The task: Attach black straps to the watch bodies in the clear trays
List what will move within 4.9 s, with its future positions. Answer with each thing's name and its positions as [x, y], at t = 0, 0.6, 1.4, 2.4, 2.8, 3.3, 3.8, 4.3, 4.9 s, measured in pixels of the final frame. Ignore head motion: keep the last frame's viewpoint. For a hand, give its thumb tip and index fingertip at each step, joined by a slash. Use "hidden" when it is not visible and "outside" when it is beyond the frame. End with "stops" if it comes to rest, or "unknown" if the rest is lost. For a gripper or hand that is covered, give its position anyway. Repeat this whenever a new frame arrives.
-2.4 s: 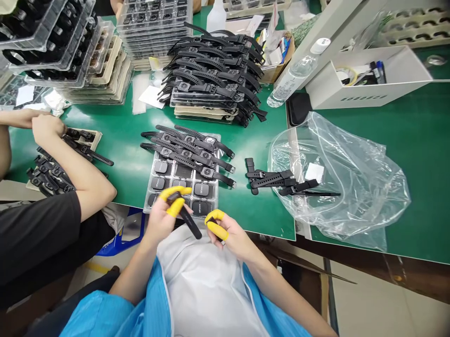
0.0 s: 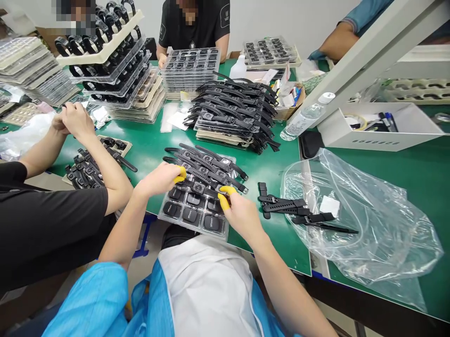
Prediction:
black watch body: hidden [180, 179] [180, 191] [213, 226] [212, 227] [172, 204] [210, 230] [213, 231] [213, 237]
black watch strap pair: [276, 202] [277, 195] [304, 198] [224, 243] [224, 247] [194, 221] [207, 245] [211, 250] [216, 246]
left hand: [179, 177]/[183, 180] [176, 185]/[180, 181] [182, 193]/[184, 187] [207, 233]/[221, 218] [208, 233]/[219, 222] [176, 205]/[174, 203] [201, 234]/[220, 222] [210, 238]/[224, 223] [211, 240]/[216, 233]
right hand: [222, 197]/[219, 193] [267, 191]/[275, 189] [294, 197]/[302, 199] [217, 227]/[218, 236] [215, 228]/[214, 237] [211, 236]/[212, 248] [210, 234]/[210, 245] [219, 230]/[215, 239] [216, 232]/[214, 243]

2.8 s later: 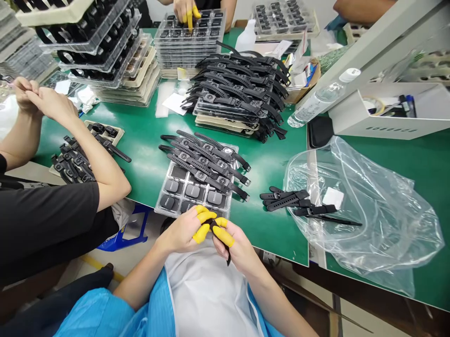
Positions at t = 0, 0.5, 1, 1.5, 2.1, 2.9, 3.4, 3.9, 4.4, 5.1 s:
black watch body: [211, 223] [168, 200] [209, 225] [212, 227] [211, 232] [176, 181] [173, 165] [180, 168] stops
black watch strap pair: [224, 244] [192, 218] [206, 241] [209, 247] [215, 241] [190, 189] [190, 174] [194, 176] stops
black watch body: [214, 198] [214, 198] [214, 198] [214, 198] [214, 198] [214, 198] [214, 198] [216, 195] [222, 202] [216, 228]
black watch strap pair: hidden hidden hidden hidden hidden [304, 194] [296, 196] [304, 199] [252, 236] [227, 248]
left hand: [207, 228]/[219, 217] [172, 202]/[170, 198] [199, 228]/[219, 217] [209, 234]/[224, 219] [210, 235]/[215, 227] [171, 185]/[178, 184] [172, 162]/[172, 164] [213, 201]/[215, 195] [223, 203]/[223, 202] [211, 227]/[228, 221]
right hand: [215, 224]/[213, 232] [210, 233]/[210, 243] [209, 231]/[209, 240] [218, 226]/[213, 234] [215, 227]/[212, 237] [267, 202]/[265, 195] [289, 195]/[307, 190] [290, 196]/[301, 196] [251, 218]/[235, 223] [217, 236]/[213, 241]

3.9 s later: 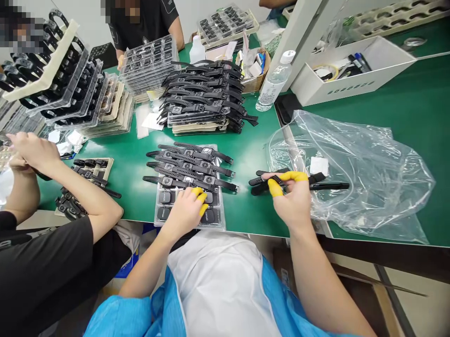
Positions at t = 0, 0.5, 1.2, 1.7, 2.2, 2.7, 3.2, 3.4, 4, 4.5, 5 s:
black watch body: [207, 198] [213, 203] [210, 229] [210, 228] [208, 224] [157, 208] [206, 230] [206, 233] [208, 229] [209, 230] [213, 230]
black watch strap pair: [278, 180] [238, 228] [219, 245] [220, 241] [221, 238] [184, 227] [204, 244] [201, 243] [204, 244] [215, 238] [217, 237]
left hand: [205, 204]/[206, 197] [213, 203]/[214, 202] [205, 229]/[217, 219] [206, 234]/[217, 218] [207, 233]/[212, 218] [156, 208]/[157, 204] [199, 233]/[213, 219] [199, 233]/[214, 220] [201, 234]/[214, 219] [206, 239]/[216, 220] [209, 236]/[220, 223]
right hand: [270, 180]/[279, 178] [236, 211]/[227, 219] [210, 237]/[211, 242] [214, 228]/[214, 235] [216, 226]/[215, 233] [204, 242]/[211, 246] [204, 236]/[209, 244] [208, 236]/[211, 244] [211, 231]/[211, 237] stops

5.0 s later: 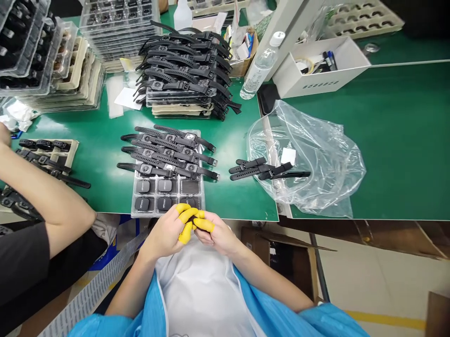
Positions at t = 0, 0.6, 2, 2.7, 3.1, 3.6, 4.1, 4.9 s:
black watch body: [193, 219] [199, 220] [191, 188] stops
black watch strap pair: [197, 226] [212, 228] [208, 194] stops
black watch body: [165, 185] [165, 185] [166, 186] [176, 195] [186, 213] [186, 217] [190, 217] [190, 220]
black watch strap pair: hidden [248, 167] [258, 164] [201, 219] [193, 235] [193, 237] [199, 235] [196, 240]
left hand: [189, 225]/[200, 212] [201, 228]/[205, 211] [163, 190]/[164, 189] [170, 195]/[175, 196] [184, 214]/[192, 202] [180, 219]/[193, 207] [186, 224]/[197, 207] [190, 228]/[196, 215]
right hand: [193, 218]/[193, 223] [202, 217]/[202, 227] [252, 163]/[262, 158] [201, 210]/[199, 211] [189, 222]/[189, 224] [190, 221]/[191, 225] [196, 215]/[196, 224] [195, 219]/[197, 230]

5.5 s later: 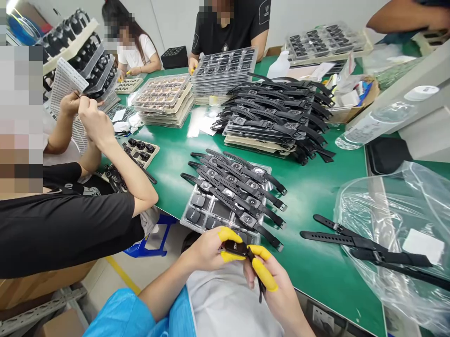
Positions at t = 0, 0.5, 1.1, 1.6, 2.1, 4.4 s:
black watch body: [236, 247] [195, 213] [240, 258] stops
black watch strap pair: [259, 277] [219, 247] [232, 271] [253, 280] [254, 276] [250, 267]
left hand: [245, 259]/[243, 244] [207, 213]/[208, 211] [240, 262]/[253, 249] [233, 261]/[253, 253] [241, 263]/[253, 253] [247, 273]/[248, 250]
right hand: [253, 257]/[246, 260] [248, 260]/[247, 270] [245, 260]/[243, 274] [243, 262]/[241, 274] [247, 257]/[244, 271] unknown

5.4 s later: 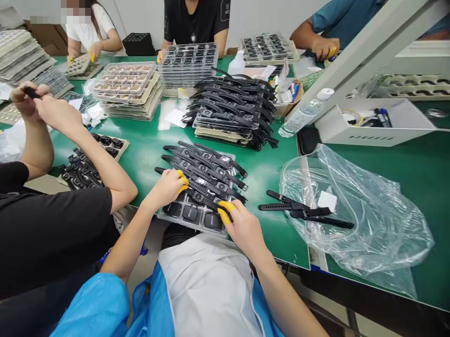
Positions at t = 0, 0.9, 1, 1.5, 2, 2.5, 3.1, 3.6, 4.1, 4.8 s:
black watch body: hidden [175, 189] [172, 190] [211, 218] [216, 226] [215, 226] [216, 228] [214, 225] [164, 201] [213, 231]
black watch strap pair: [276, 207] [286, 202] [292, 200] [242, 238] [230, 239] [229, 236] [230, 239] [230, 237] [195, 212] [217, 237]
left hand: [184, 185]/[186, 184] [169, 192]/[171, 193] [170, 194]/[171, 193] [210, 223]/[218, 212] [208, 227]/[225, 218] [206, 227]/[224, 216] [210, 234]/[225, 218] [209, 233]/[219, 218] [171, 199]/[169, 196] [204, 230]/[221, 220]
right hand: [222, 211]/[218, 206] [292, 202]/[303, 204] [296, 202]/[310, 207] [241, 225]/[225, 235] [221, 230]/[217, 234] [222, 227]/[218, 232] [220, 227]/[219, 233] [222, 227]/[218, 233] [216, 235]/[217, 239] [217, 231]/[215, 237]

